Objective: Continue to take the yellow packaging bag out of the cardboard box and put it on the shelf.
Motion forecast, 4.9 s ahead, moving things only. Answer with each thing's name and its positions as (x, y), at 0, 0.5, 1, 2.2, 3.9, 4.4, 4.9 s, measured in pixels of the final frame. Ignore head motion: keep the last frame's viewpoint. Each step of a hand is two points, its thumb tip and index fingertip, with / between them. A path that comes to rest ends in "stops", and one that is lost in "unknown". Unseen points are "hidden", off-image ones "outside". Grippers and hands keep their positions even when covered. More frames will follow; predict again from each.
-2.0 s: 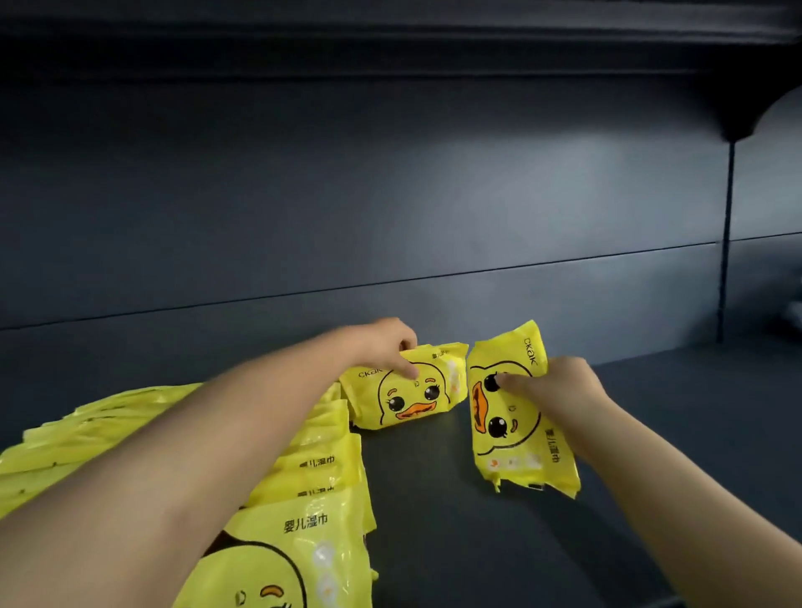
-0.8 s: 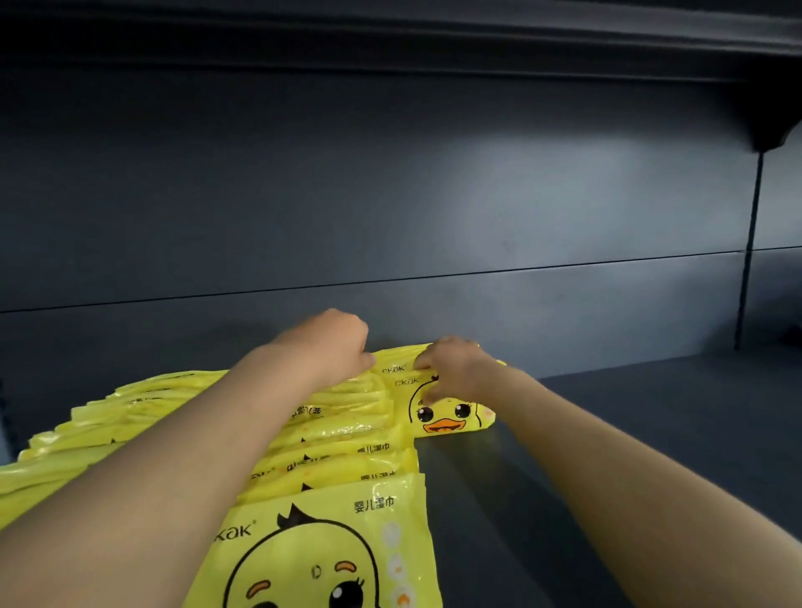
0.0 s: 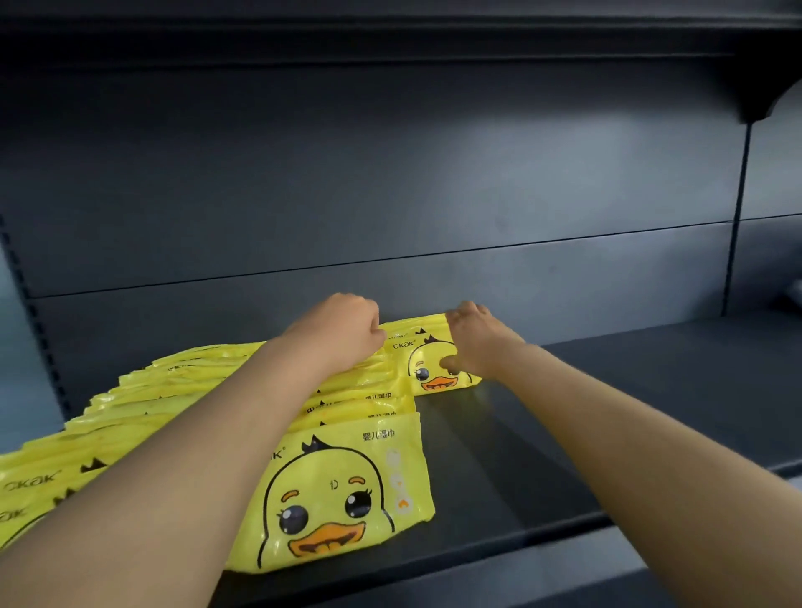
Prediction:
left hand: (380, 325)/(366, 336) (464, 488)/(414, 441) unknown
right hand: (441, 362)/(449, 323) (636, 453)/(612, 374) unknown

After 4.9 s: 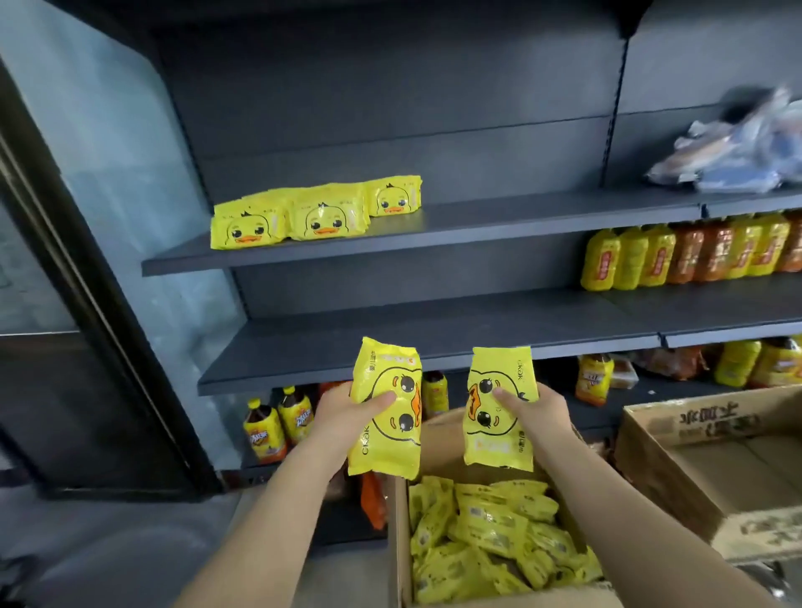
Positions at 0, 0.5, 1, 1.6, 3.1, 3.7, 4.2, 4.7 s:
yellow duck wipes pack: (387, 409) (374, 290) (390, 197) (403, 186) hidden hidden hidden hidden
yellow duck wipes pack: (500, 407) (486, 289) (485, 217) (449, 197) (394, 204) stops
left hand: (395, 394)/(388, 391) (390, 277)/(383, 270) (403, 183)/(394, 182) (410, 178)/(403, 175) (353, 167)/(350, 171) (349, 168)/(345, 164) (357, 214)/(341, 212) (408, 354)/(386, 346)
right hand: (493, 389)/(503, 389) (477, 274)/(483, 274) (480, 197)/(487, 199) (446, 179)/(450, 186) (386, 201)/(391, 179) (397, 177)/(410, 160) (437, 202)/(448, 183) (489, 358)/(493, 328)

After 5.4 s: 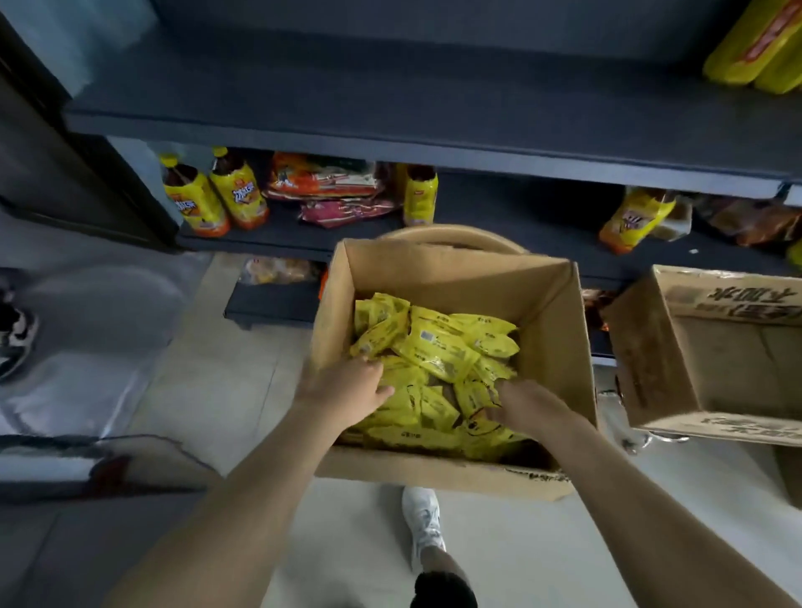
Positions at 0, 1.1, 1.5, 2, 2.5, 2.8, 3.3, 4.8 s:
yellow duck wipes pack: hidden hidden hidden (383, 398) (412, 398) (417, 389) (420, 349) (408, 324)
yellow duck wipes pack: (486, 426) (487, 415) (502, 399) (498, 408) (494, 400) (475, 406) (482, 401) (491, 355)
left hand: (397, 377)/(382, 366) (417, 379)/(409, 385) (397, 376)/(391, 385) (428, 449)/(432, 423) (431, 364)/(427, 368) (415, 395)/(415, 358) (410, 331)/(403, 332) (407, 314)/(401, 312)
right hand: (482, 409)/(501, 402) (485, 415)/(501, 426) (500, 401)/(509, 410) (500, 409)/(504, 412) (492, 398)/(496, 402) (468, 402)/(475, 409) (481, 397)/(492, 404) (503, 355)/(504, 347)

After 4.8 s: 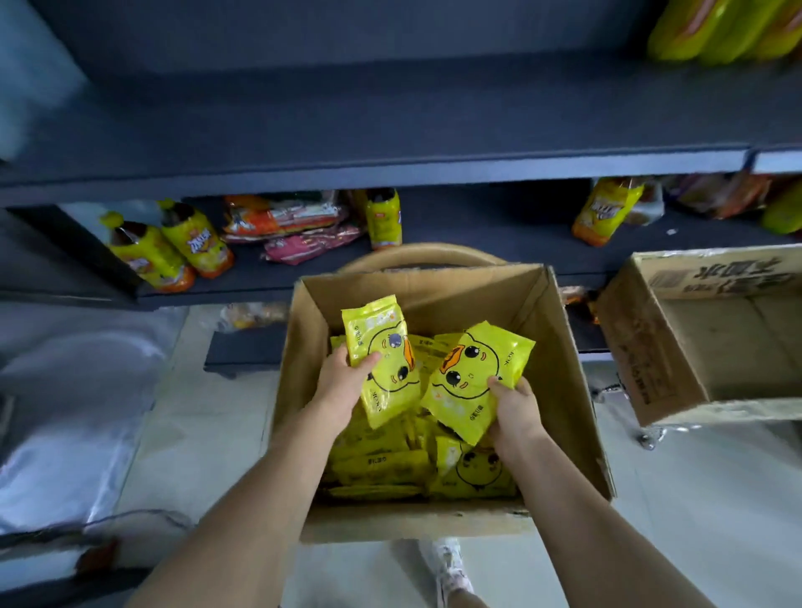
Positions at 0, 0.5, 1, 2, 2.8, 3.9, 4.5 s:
yellow duck wipes pack: (382, 360) (163, 249) outside outside outside hidden hidden
yellow duck wipes pack: (476, 380) (478, 284) outside outside outside outside outside
left hand: (379, 350)/(372, 349) (137, 199)/(116, 200) outside outside outside outside unknown
right hand: (488, 379)/(489, 369) (508, 252)/(501, 273) outside outside outside outside outside

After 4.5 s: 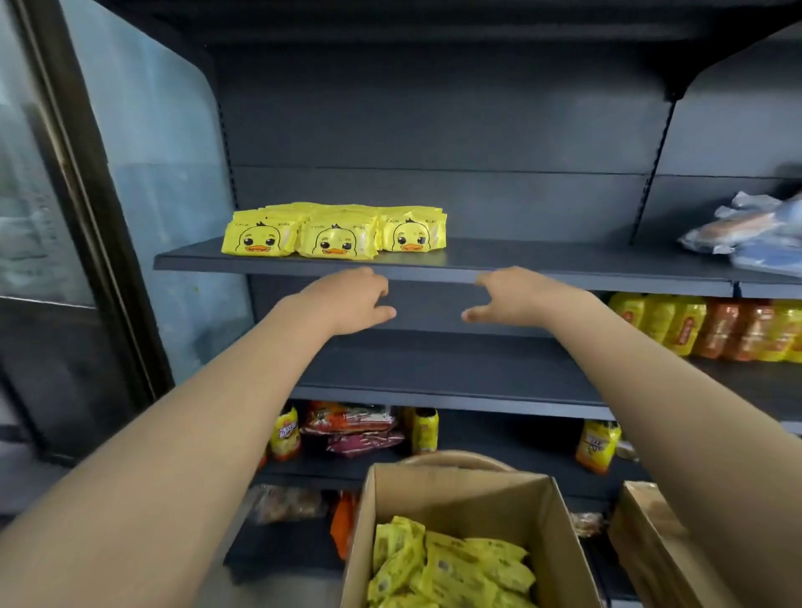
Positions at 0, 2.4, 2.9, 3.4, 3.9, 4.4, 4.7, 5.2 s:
yellow duck wipes pack: hidden (504, 599) (504, 599) outside (472, 575) (449, 586) (443, 558) (404, 500)
yellow duck wipes pack: hidden outside outside outside outside outside outside (485, 530)
left hand: (395, 306)/(385, 289) outside outside outside (460, 594)/(447, 583) (443, 600)/(423, 579) (436, 570)/(401, 521) (396, 481)/(400, 479)
right hand: (460, 313)/(478, 288) outside outside outside outside outside (500, 605)/outside (482, 515)/(491, 512)

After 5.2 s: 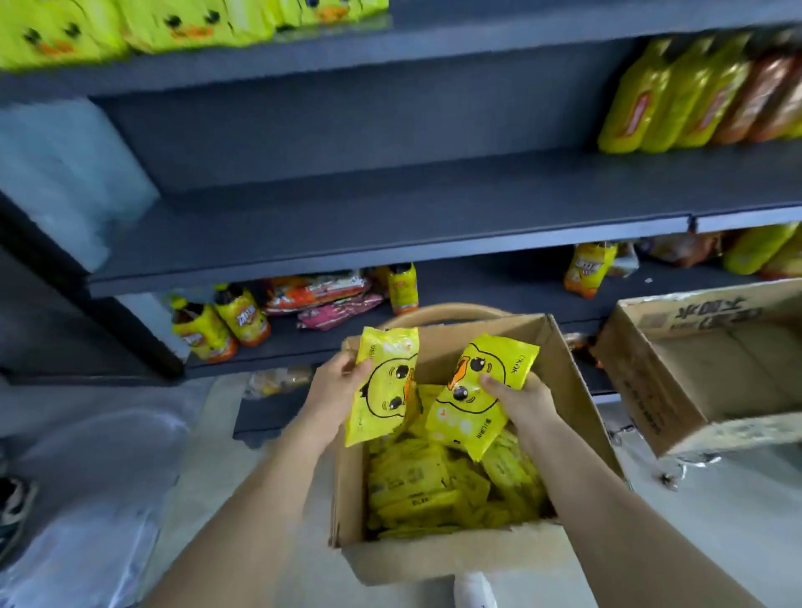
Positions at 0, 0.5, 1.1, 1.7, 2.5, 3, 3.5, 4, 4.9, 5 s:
yellow duck wipes pack: (382, 385) (226, 227) (232, 10) outside outside hidden hidden hidden hidden hidden
yellow duck wipes pack: (482, 392) (446, 247) (429, 54) outside outside (337, 3) outside stops
left hand: (371, 362)/(375, 358) (214, 145)/(227, 169) outside outside outside outside outside outside (410, 343)/(391, 318) (421, 384)/(403, 362)
right hand: (478, 378)/(488, 372) (446, 212)/(460, 217) (423, 2)/(438, 11) outside outside (315, 5)/outside outside outside (497, 356)/(506, 320) (498, 397)/(505, 360)

